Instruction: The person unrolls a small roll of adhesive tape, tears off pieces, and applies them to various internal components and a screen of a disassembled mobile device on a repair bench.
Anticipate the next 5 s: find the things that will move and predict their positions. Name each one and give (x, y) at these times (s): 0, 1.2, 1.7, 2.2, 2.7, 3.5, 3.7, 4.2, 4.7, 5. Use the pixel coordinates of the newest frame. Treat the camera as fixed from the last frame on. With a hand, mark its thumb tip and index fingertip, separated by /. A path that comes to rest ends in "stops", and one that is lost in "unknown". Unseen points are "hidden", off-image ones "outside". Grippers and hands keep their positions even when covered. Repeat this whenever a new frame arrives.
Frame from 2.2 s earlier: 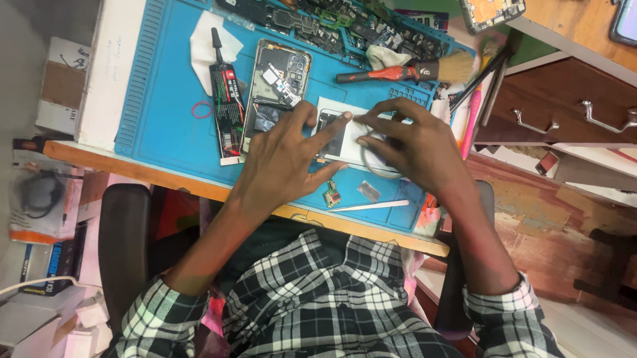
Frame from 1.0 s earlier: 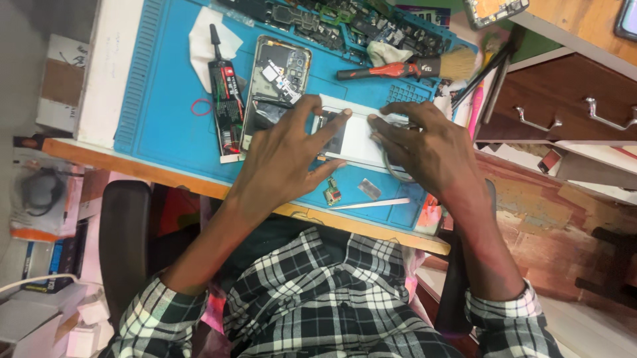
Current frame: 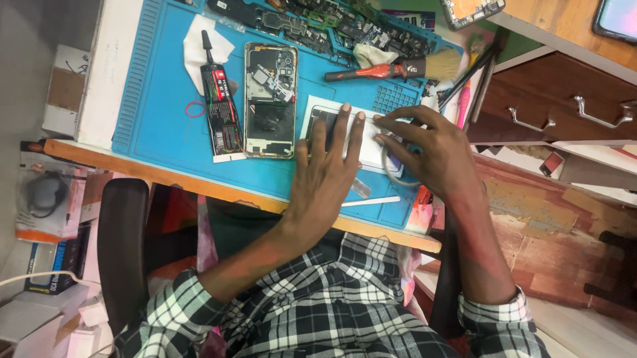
thin roll of adhesive tape: (406, 160) (412, 159) (413, 157) (429, 160) (431, 158) (432, 158) (429, 157) (434, 159) stops
left hand: (339, 163)/(356, 115) (357, 179)/(354, 115) (351, 177)/(359, 119) (351, 171)/(366, 118) (351, 172)/(367, 117) (353, 175)/(378, 118) (360, 182)/(379, 118) (361, 183)/(380, 115) (413, 125)/(394, 137) (405, 130)/(391, 148)
right hand: (380, 140)/(379, 123) (382, 141)/(381, 125) (384, 143)/(378, 127) (402, 144)/(401, 124) (404, 145)/(400, 127) (404, 143)/(400, 125) (403, 143)/(400, 127) (410, 149)/(406, 126) (424, 134)/(427, 123) (423, 133)/(429, 126)

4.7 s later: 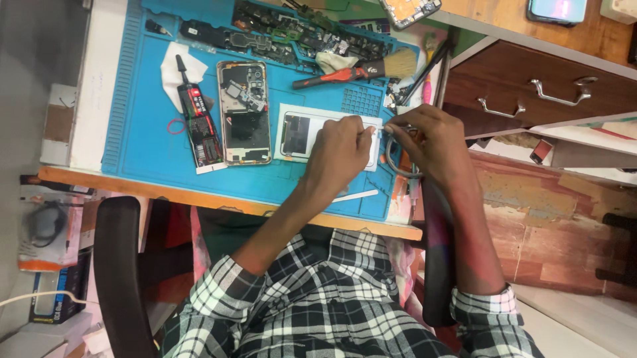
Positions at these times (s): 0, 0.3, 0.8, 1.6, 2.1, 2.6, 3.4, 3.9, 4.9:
thin roll of adhesive tape: (407, 152) (407, 151) (407, 150) (407, 154) (407, 154) (408, 155) (408, 156) (427, 147) (417, 188)
left hand: (376, 123)/(361, 136) (371, 129)/(360, 146) (372, 127)/(362, 142) (373, 126)/(361, 143) (377, 127)/(360, 142) (376, 129)/(361, 143) (373, 129)/(360, 139) (370, 123)/(360, 136) (354, 146)/(352, 111)
right hand: (390, 130)/(392, 120) (389, 130)/(395, 123) (390, 128)/(398, 120) (393, 131)/(396, 122) (390, 130)/(397, 123) (389, 130)/(397, 124) (387, 136)/(392, 129) (415, 125)/(419, 119) (405, 183)/(409, 154)

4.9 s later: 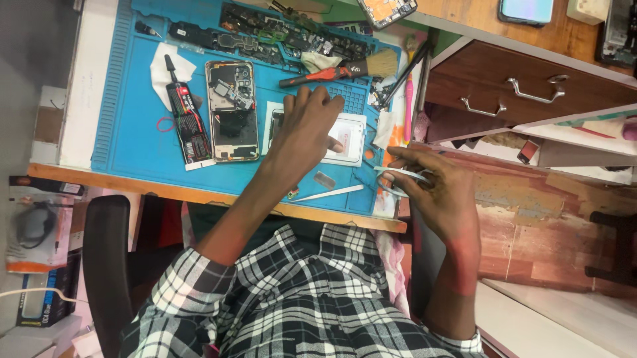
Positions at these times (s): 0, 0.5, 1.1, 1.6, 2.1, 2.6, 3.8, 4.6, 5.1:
thin roll of adhesive tape: (402, 182) (376, 185) (338, 175) (326, 148) (318, 149) (320, 148) (321, 148) (366, 140) (372, 144)
left hand: (341, 144)/(338, 110) (351, 187)/(355, 158) (304, 166)/(307, 160) (268, 134)/(267, 125) (298, 148)/(292, 133) (276, 133)/(271, 121) (279, 139)/(273, 124) (276, 137)/(276, 119) (273, 138)/(275, 120)
right hand: (390, 178)/(393, 150) (367, 180)/(366, 152) (327, 168)/(326, 150) (313, 130)/(316, 122) (306, 136)/(304, 127) (304, 133)/(304, 124) (302, 128)/(306, 120) (352, 136)/(343, 123) (351, 141)/(342, 130)

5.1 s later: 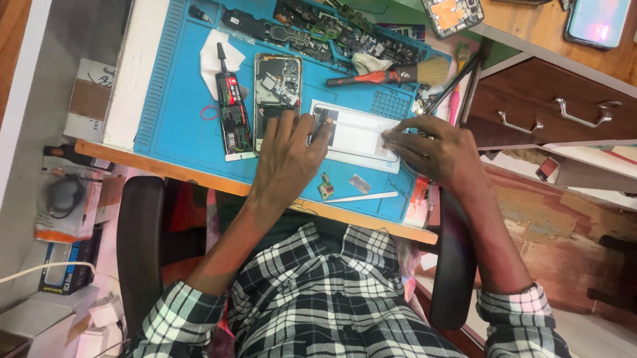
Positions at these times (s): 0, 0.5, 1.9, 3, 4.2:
left hand: (319, 137)/(324, 120) (322, 137)/(325, 121) (366, 157)/(362, 128) (331, 142)/(338, 125) (352, 133)/(341, 125)
right hand: (396, 148)/(388, 136) (397, 150)/(388, 137) (392, 150)/(384, 138) (411, 156)/(399, 139) (414, 148)/(412, 131)

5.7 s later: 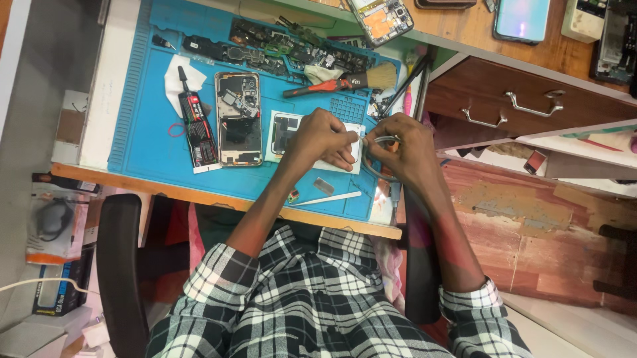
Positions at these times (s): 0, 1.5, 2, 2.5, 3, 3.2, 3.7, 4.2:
thin roll of adhesive tape: (384, 158) (333, 172) (324, 161) stops
left hand: (356, 137)/(348, 150) (299, 154)/(299, 155) (260, 156)/(260, 147) (282, 165)/(280, 150) (284, 167)/(280, 148) (284, 167)/(280, 150) (285, 167)/(279, 146) (288, 171)/(282, 149)
right hand: (368, 144)/(373, 138) (322, 160)/(321, 147) (311, 147)/(314, 136) stops

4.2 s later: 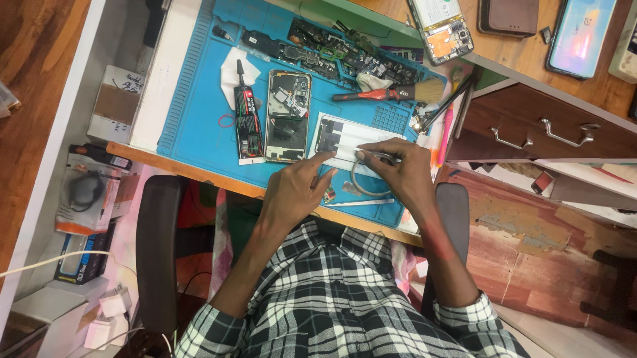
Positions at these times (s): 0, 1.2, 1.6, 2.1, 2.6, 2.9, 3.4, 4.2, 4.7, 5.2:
thin roll of adhesive tape: (374, 174) (380, 175) (392, 176) (399, 172) (400, 172) (400, 172) (400, 172) (411, 178) (412, 180) (418, 185)
left hand: (337, 174)/(332, 153) (339, 175)/(336, 142) (337, 175)/(334, 139) (335, 174)/(332, 138) (331, 174)/(330, 138) (331, 174)/(330, 139) (349, 183)/(353, 146) (337, 170)/(338, 139) (336, 170)/(333, 138) (364, 169)/(352, 162)
right hand: (360, 156)/(362, 146) (369, 160)/(371, 137) (374, 160)/(372, 146) (380, 166)/(368, 152) (378, 171)/(366, 154) (377, 171)/(367, 155) (378, 173)/(367, 156) (392, 181)/(386, 157) (394, 182)/(388, 158) (402, 175)/(397, 153)

